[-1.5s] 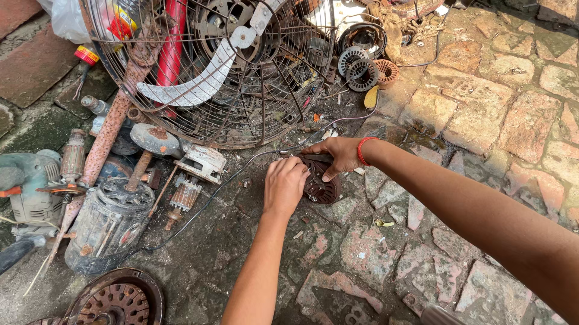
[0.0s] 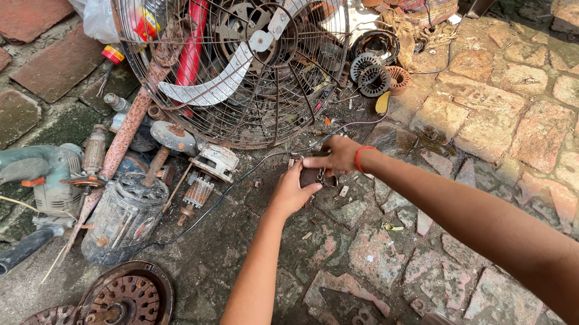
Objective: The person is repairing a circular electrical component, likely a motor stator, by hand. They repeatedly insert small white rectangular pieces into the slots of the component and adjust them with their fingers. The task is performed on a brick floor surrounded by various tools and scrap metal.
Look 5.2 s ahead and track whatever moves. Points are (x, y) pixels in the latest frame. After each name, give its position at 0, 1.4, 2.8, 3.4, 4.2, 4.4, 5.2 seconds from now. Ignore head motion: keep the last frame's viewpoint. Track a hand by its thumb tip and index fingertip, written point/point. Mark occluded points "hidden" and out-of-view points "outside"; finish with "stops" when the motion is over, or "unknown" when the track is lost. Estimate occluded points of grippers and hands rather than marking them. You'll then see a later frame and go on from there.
rusty slotted motor stator ring: (315, 175) (298, 174) (298, 179) stops
slim dark metal hand tool: (318, 153) hidden hidden hidden hidden hidden (299, 152)
left hand: (319, 188)/(311, 164) (291, 171)/(288, 152) (296, 177)/(288, 159) (295, 177)/(288, 161) stops
right hand: (305, 163)/(323, 163) (311, 170)/(310, 164) (308, 170)/(313, 167) (306, 173)/(300, 158) (303, 170)/(303, 162) (302, 170)/(300, 161) (308, 175)/(297, 149)

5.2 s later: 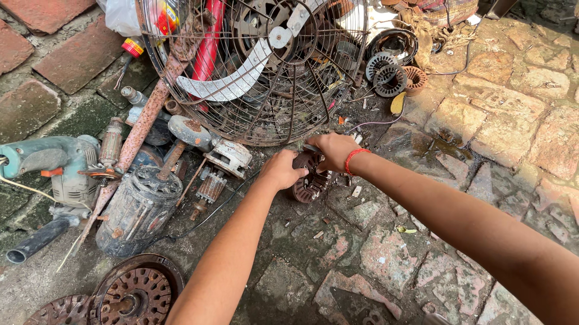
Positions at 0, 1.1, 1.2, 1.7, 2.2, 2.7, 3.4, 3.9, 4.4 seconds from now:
rusty slotted motor stator ring: (308, 177) (317, 176) (317, 177) (322, 177) (325, 173) (334, 162) (307, 184) (311, 184) (311, 183)
slim dark metal hand tool: (312, 149) (330, 148) (329, 153) (325, 149) (334, 144) (350, 133) (329, 161) stops
left hand: (305, 173)/(295, 156) (309, 157)/(310, 163) (311, 155)/(311, 161) (310, 153)/(312, 158) (312, 149)/(308, 146) (333, 166)/(326, 144) (309, 174)/(300, 172) (321, 169)/(294, 159) (322, 167)/(294, 157)
right hand: (320, 171)/(310, 145) (322, 169)/(316, 147) (322, 172)/(321, 150) (317, 179)/(327, 146) (319, 168)/(335, 140) (336, 134)/(351, 136) (327, 167)/(326, 168) (325, 170)/(323, 169) (324, 167)/(321, 168)

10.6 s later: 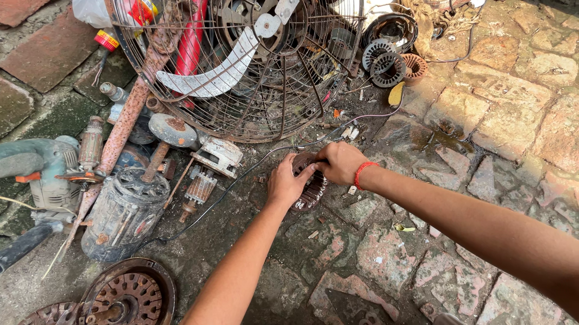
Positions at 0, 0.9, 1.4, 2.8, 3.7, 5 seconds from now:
rusty slotted motor stator ring: (308, 181) (307, 181) (307, 180) (307, 180) (309, 181) (322, 188)
left hand: (317, 168)/(298, 157) (319, 167)/(297, 158) (319, 166)/(294, 155) (319, 168)/(297, 157) (316, 169)/(298, 156) (312, 163)/(316, 162)

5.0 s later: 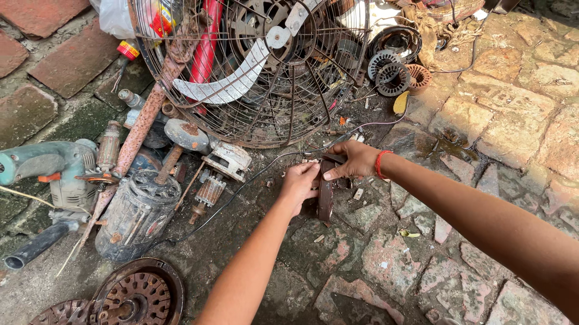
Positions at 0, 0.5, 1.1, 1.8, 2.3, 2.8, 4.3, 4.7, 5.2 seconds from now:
rusty slotted motor stator ring: (327, 190) (332, 190) (336, 188) (333, 189) (330, 189) (331, 189) (320, 185) (317, 185) (302, 187)
slim dark metal hand tool: (334, 157) (341, 159) (344, 159) (342, 159) (336, 159) (335, 160) (332, 161) (329, 157) (312, 160)
left hand: (317, 166)/(321, 165) (324, 168)/(326, 171) (317, 169)/(316, 169) (324, 167)/(323, 170) (318, 165)/(324, 174) (315, 168)/(315, 171) (326, 189)/(314, 167) (323, 183)/(307, 158) (306, 184)/(290, 162)
right hand: (324, 179)/(326, 166) (335, 181)/(330, 163) (339, 182)/(331, 161) (336, 181)/(329, 163) (330, 181)/(324, 161) (329, 182)/(323, 164) (338, 181)/(332, 163) (335, 179)/(330, 162) (317, 179)/(312, 161)

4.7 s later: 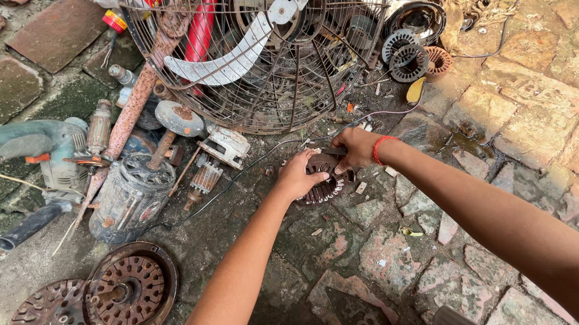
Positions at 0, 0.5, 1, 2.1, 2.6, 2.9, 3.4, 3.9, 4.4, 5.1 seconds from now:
rusty slotted motor stator ring: (320, 179) (304, 181) (296, 175) (310, 173) (309, 177) (320, 181) (312, 179) (301, 172) (304, 168) (303, 165)
slim dark metal hand tool: (334, 151) (316, 153) (305, 148) hidden hidden hidden hidden (306, 145) (316, 167) (311, 164)
left hand: (326, 178)/(311, 150) (308, 178)/(293, 153) (301, 175)/(282, 144) (310, 180)/(296, 145) (313, 188)/(303, 152) (319, 190)/(310, 154) (314, 182)/(305, 153) (307, 167)/(297, 143) (306, 169)/(293, 148) (304, 166)/(292, 149)
right hand: (339, 175)/(335, 155) (321, 174)/(316, 154) (316, 169)/(311, 148) (326, 167)/(319, 139) (329, 171)/(323, 147) (333, 186)/(333, 160) (323, 173)/(322, 157) (304, 155)/(311, 145) (315, 177)/(314, 165) (307, 171)/(312, 159)

